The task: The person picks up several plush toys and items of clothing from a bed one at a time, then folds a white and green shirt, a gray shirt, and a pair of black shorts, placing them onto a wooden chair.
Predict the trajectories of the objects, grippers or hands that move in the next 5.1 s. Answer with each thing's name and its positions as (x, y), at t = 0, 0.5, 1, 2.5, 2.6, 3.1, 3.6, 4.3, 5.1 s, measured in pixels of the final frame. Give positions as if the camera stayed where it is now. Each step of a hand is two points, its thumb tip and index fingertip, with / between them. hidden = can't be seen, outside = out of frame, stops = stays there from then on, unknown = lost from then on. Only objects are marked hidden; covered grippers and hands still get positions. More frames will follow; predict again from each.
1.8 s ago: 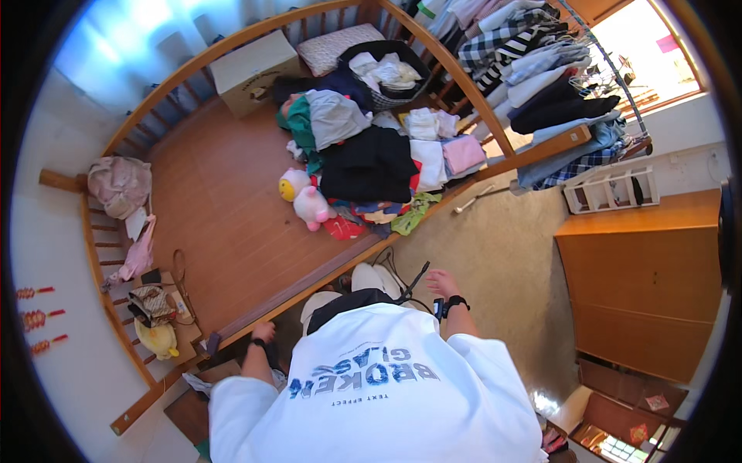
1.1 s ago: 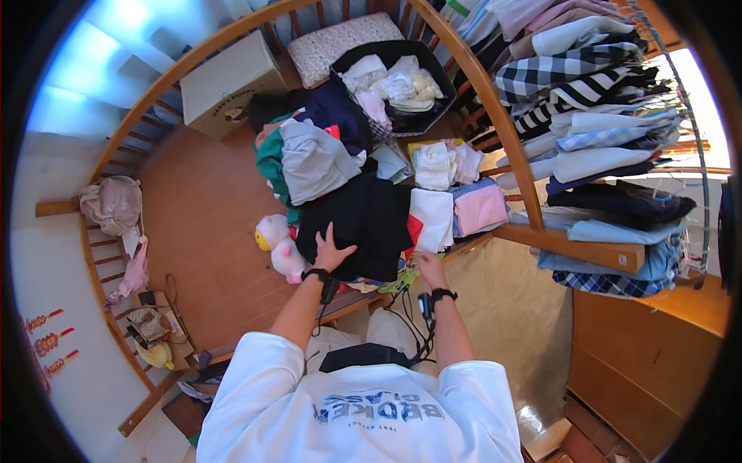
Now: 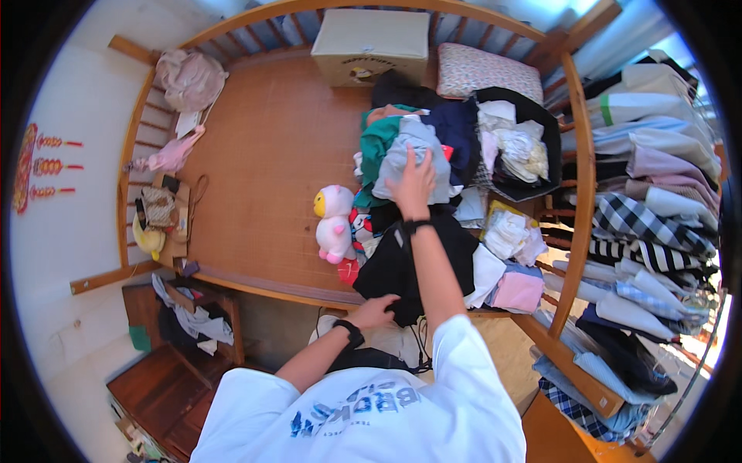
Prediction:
light gray garment: (413, 160) (430, 192) (536, 260) hidden hidden hidden hidden hidden hidden
pink and yellow plush toy: (334, 223) (334, 223) (334, 223) (299, 231) (311, 240) (310, 231) (316, 234) (255, 150) (255, 150)
small gray husky plush: (358, 163) (358, 163) (358, 163) (358, 163) (358, 163) (358, 163) (358, 163) (313, 167) (260, 210)
left hand: (390, 312)/(397, 295) (322, 347)/(323, 350) (324, 309)/(325, 309) (300, 254)/(296, 242) (300, 255)/(294, 243) stops
right hand: (391, 177)/(409, 143) (432, 207)/(447, 194) (496, 278)/(510, 278) (319, 255)/(323, 242) (320, 258)/(324, 245) (328, 256)/(333, 246) (333, 263)/(341, 255) (339, 174)/(343, 162) (328, 257)/(324, 245)

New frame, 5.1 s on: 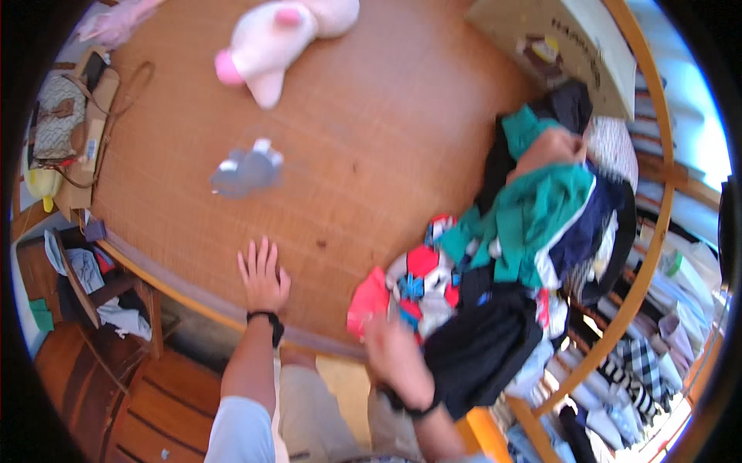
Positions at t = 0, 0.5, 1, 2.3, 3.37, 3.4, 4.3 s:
small gray husky plush: (247, 170) (119, 133) (119, 133) (399, 393) (546, 453) (549, 450) (549, 419)
left hand: (282, 264)/(276, 239) (284, 260)/(280, 234) (293, 263)/(292, 236) (305, 264)/(302, 239) (278, 254)/(275, 232) stops
right hand: (369, 318)/(366, 292) (484, 250)/(503, 214) (449, 226)/(457, 192) (378, 371)/(407, 361) outside outside (580, 414)/outside

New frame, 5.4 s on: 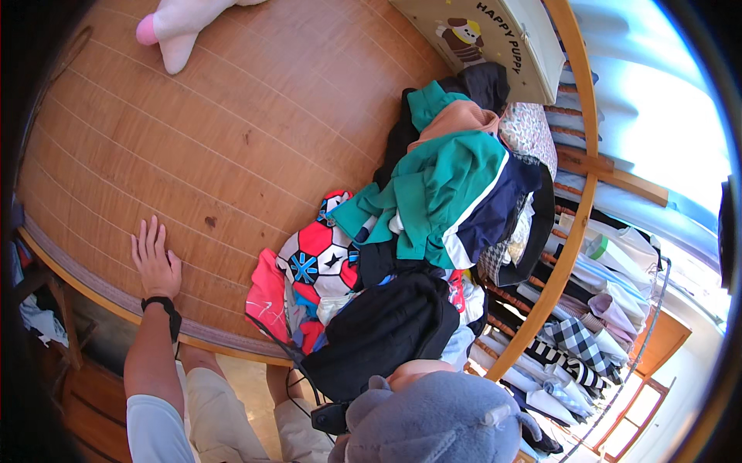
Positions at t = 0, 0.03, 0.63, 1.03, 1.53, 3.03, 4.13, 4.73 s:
small gray husky plush: (435, 420) (435, 421) (401, 329) (202, 42) (211, 83) (316, 392) (291, 409) (280, 341)
right hand: (492, 395)/outside (492, 395)/outside (322, 317)/(351, 291) (238, 232)/(271, 187) (188, 108)/(185, 65) (420, 414)/(297, 371) (288, 361)/(254, 356) (263, 334)/(253, 322)

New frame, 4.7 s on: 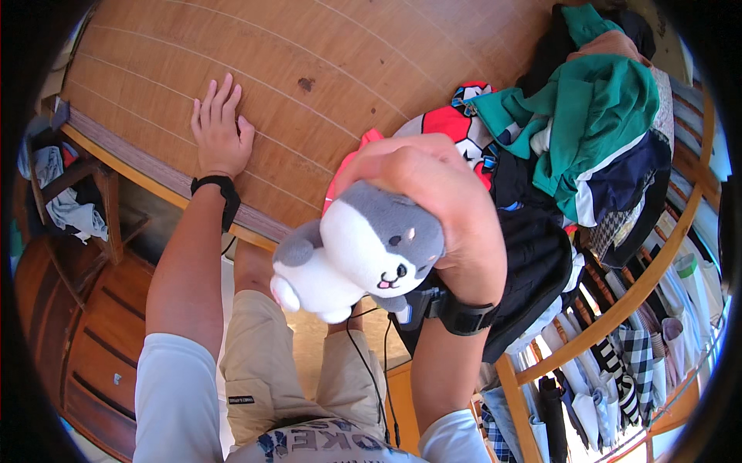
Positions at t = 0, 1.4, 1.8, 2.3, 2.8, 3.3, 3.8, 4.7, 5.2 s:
black folded garment: (527, 272) (527, 272) (527, 272) (527, 272) (527, 272) (527, 272) (462, 276) (654, 103) (679, 116)
small gray husky plush: (359, 252) outside stops
green, white and navy jacket: (591, 127) (600, 119) (643, 74) hidden hidden (583, 313) (627, 228) stops
soccer-ball print garment: (452, 125) (424, 148) (410, 110) (135, 46) stops
tan garment: (609, 47) (609, 47) hidden (373, 58) stops
left hand: (239, 115)/(238, 83) (240, 133)/(238, 98) (233, 126)/(232, 94) (256, 168)/(281, 138) (149, 94)/(199, 95) (109, 176)/(137, 169) (113, 162)/(136, 164) (89, 255)/(103, 249) (90, 275)/(97, 260)
right hand: (358, 222)/(346, 200) (468, 134)/(505, 107) (444, 99)/(455, 122) unknown

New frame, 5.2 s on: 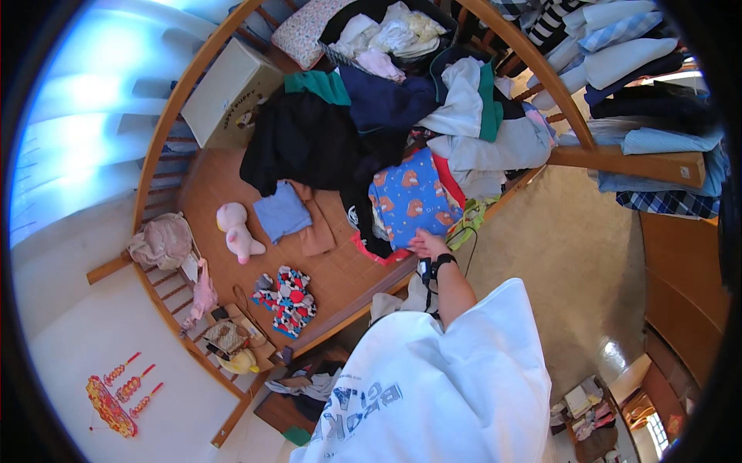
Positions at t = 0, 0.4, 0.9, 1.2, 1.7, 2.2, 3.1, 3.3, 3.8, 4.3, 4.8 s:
blue bear-print garment: (414, 199) (423, 197) (433, 132) (452, 59) (448, 77) stops
red garment: (449, 179) (449, 179) (449, 179) (449, 179) (451, 183) (427, 183) (390, 114) stops
lime green patterned cloth: (466, 223) (466, 223) (466, 223) (466, 223) (466, 223) (466, 223) (455, 232) (488, 214) (474, 217) (461, 222) (481, 218)
left hand: (336, 359)/(340, 357) (343, 361)/(346, 359) (367, 372)/(365, 367) (376, 370)/(377, 368) (381, 388)/(384, 385) (384, 380)/(388, 377) (388, 378)/(393, 376) (388, 380)/(392, 379) (404, 412)/(411, 410) (381, 387)/(386, 386) (400, 405)/(406, 404)
right hand: (413, 231)/(414, 233) (439, 211)/(444, 217) (451, 138)/(445, 132) (468, 123)/(464, 121) (444, 208)/(447, 214) (466, 192)/(465, 197) (458, 214)/(457, 205) (474, 225)/(478, 222) (422, 210)/(420, 211) (457, 205)/(474, 203) (456, 207)/(462, 218)

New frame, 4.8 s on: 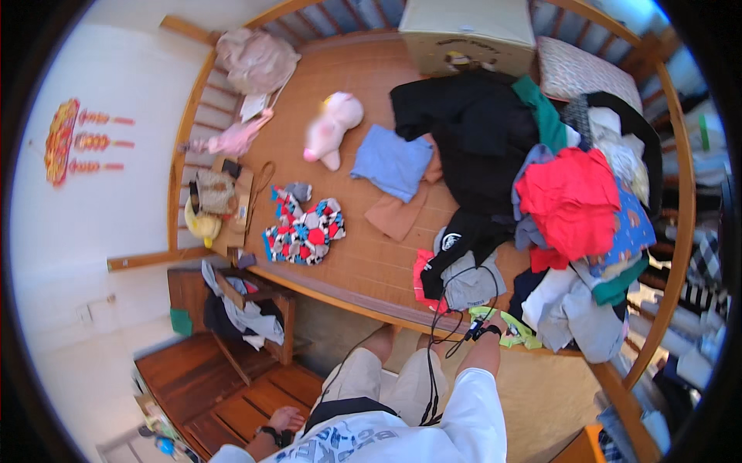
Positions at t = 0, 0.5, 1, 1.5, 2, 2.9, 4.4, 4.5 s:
lime green patterned cloth: (507, 328) (560, 223) (550, 225) (542, 227) (542, 227) (542, 227) hidden hidden
bunch of gray and dark clothes: (241, 313) (241, 313) (241, 313) (241, 313) (241, 313) (232, 305) (284, 209) (278, 234)
left hand: (296, 403)/(300, 406) (331, 398)/(337, 399) (289, 356)/(292, 354) (302, 368)/(308, 366) (293, 362)/(299, 361) (228, 310)/(215, 313) (245, 317)/(229, 318) (254, 309)/(233, 306)
right hand: (499, 300)/(493, 311) (555, 244)/(553, 233) unknown

